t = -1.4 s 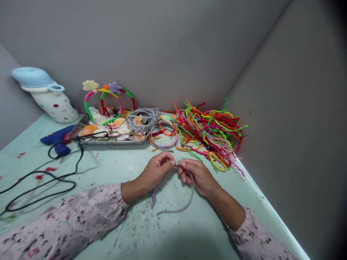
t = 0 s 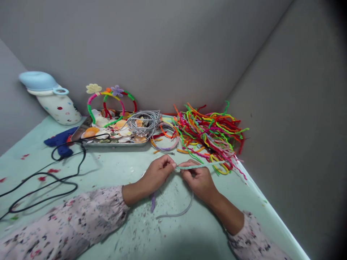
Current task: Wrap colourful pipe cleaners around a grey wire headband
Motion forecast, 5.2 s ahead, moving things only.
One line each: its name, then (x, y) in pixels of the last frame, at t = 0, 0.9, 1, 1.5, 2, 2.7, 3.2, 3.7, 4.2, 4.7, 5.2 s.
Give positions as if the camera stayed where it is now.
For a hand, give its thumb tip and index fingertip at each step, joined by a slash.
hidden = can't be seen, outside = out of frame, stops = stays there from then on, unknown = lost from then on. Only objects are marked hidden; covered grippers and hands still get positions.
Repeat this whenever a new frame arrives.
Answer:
grey wire headband with purple-wrapped end: (192, 192) (193, 192) (193, 192) (193, 193) (193, 194) (193, 193) (192, 190) (192, 196) (192, 196) (196, 186) (196, 186)
mint green pipe cleaner: (199, 166) (195, 164) (195, 164) (193, 179) (196, 184) (200, 188) (214, 197) (212, 204) (208, 208) (212, 194) (211, 204)
right hand: (184, 170)/(177, 168) (182, 169)/(179, 168) (182, 170)/(179, 168) (183, 170)/(177, 171) (183, 170)/(179, 170) (180, 171)/(181, 173) (180, 172)/(181, 175) (181, 172)/(179, 173) (181, 173)/(178, 172) (183, 164)/(180, 162) (178, 169)/(176, 165)

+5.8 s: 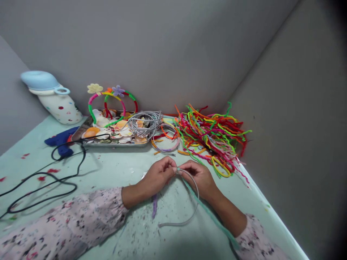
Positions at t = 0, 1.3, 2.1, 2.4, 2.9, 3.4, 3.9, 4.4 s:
grey wire headband with purple-wrapped end: (198, 191) (199, 192) (198, 187) (198, 188) (195, 191) (195, 193) (192, 198) (193, 202)
mint green pipe cleaner: (207, 210) (192, 207) (191, 161) (190, 166) (187, 168) (190, 162) (193, 165) (193, 165)
left hand: (178, 168)/(176, 170) (179, 170)/(177, 171) (177, 162)/(173, 166) (175, 160)/(172, 164) (176, 163)/(174, 167) (178, 165)/(174, 168) (177, 166)/(175, 165) (177, 165)/(174, 165)
right hand: (179, 171)/(178, 170) (184, 173)/(179, 171) (191, 162)/(190, 152) (199, 165)/(195, 162) (182, 164)/(179, 172) (181, 166)/(181, 175) stops

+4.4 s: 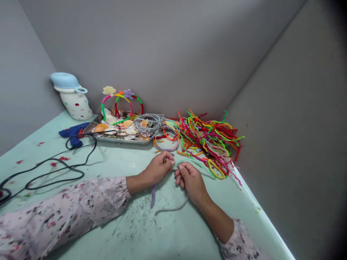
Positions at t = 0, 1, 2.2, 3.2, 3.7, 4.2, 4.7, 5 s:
mint green pipe cleaner: (190, 162) (191, 160) (192, 162) (203, 196) (201, 195) (206, 191) (205, 196) (206, 201)
left hand: (176, 161)/(173, 161) (174, 165)/(175, 165) (174, 166)/(175, 164) (175, 166)/(174, 172) (178, 170)/(179, 173) (178, 168)/(177, 168) stops
right hand: (179, 164)/(178, 172) (179, 165)/(178, 172) (179, 167)/(179, 174) (179, 172)/(175, 173) (182, 165)/(182, 169) (180, 168)/(181, 171) stops

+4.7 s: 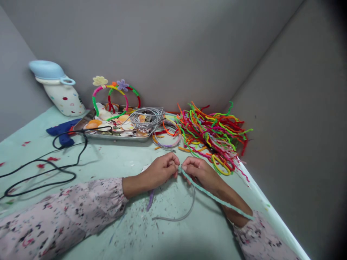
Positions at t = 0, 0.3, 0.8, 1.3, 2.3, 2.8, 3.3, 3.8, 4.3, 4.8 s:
grey wire headband with purple-wrapped end: (194, 191) (193, 191) (192, 189) (194, 190) (192, 196) (197, 188) (200, 184) (201, 186) (202, 188) (198, 187)
mint green pipe cleaner: (213, 196) (213, 203) (209, 206) (208, 206) (205, 209) (208, 203) (207, 192) (200, 193) (196, 195) (193, 196)
right hand: (183, 168)/(184, 171) (182, 168)/(184, 171) (181, 168)/(183, 170) (182, 170)/(182, 170) (184, 171)/(183, 172) (185, 164)/(184, 167) (184, 165)/(181, 163) stops

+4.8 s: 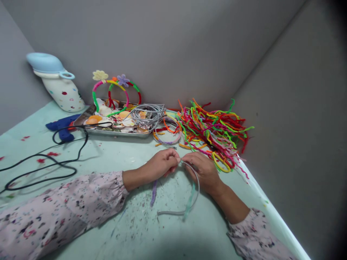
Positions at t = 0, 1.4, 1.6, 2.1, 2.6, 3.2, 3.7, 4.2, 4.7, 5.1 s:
grey wire headband with purple-wrapped end: (198, 183) (192, 186) (195, 183) (195, 181) (196, 181) (195, 183) (194, 185) (193, 186) (191, 189) (194, 186)
mint green pipe cleaner: (193, 192) (187, 157) (190, 153) (197, 152) (196, 152) (200, 159) (202, 163) (198, 171) (207, 193) (208, 189)
left hand: (181, 161)/(179, 162) (177, 153)/(178, 156) (178, 153)/(179, 156) (179, 156)/(177, 157) (179, 157)/(176, 159) (179, 157)/(177, 161) (178, 157)/(176, 160) (178, 157)/(177, 160) (179, 158)/(176, 161) (181, 160)/(177, 164)
right hand: (185, 164)/(181, 162) (187, 159)/(184, 160) (185, 156)/(180, 159) (185, 157)/(183, 159) (184, 159)/(184, 163) (185, 162)/(183, 163) (185, 163)/(182, 161) (185, 166)/(181, 164) (186, 167)/(179, 166) (185, 161)/(185, 167)

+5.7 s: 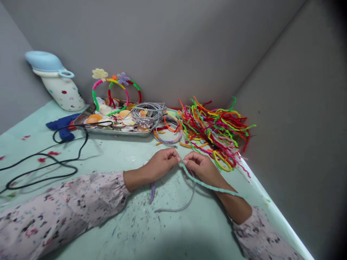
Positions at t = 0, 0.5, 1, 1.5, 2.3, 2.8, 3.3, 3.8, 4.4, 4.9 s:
grey wire headband with purple-wrapped end: (195, 186) (193, 189) (193, 190) (193, 190) (199, 181) stops
mint green pipe cleaner: (209, 187) (209, 196) (209, 200) (208, 203) (212, 191) (210, 195) (194, 196) (194, 194) (189, 169) (187, 162)
right hand: (183, 161)/(185, 165) (184, 163)/(182, 163) (185, 165)/(183, 164) (185, 166)/(183, 166) (185, 159)/(183, 159) (183, 164)/(183, 161) (182, 164)/(182, 163) (186, 164)/(183, 163) (190, 158)/(184, 156) (183, 162)/(181, 156)

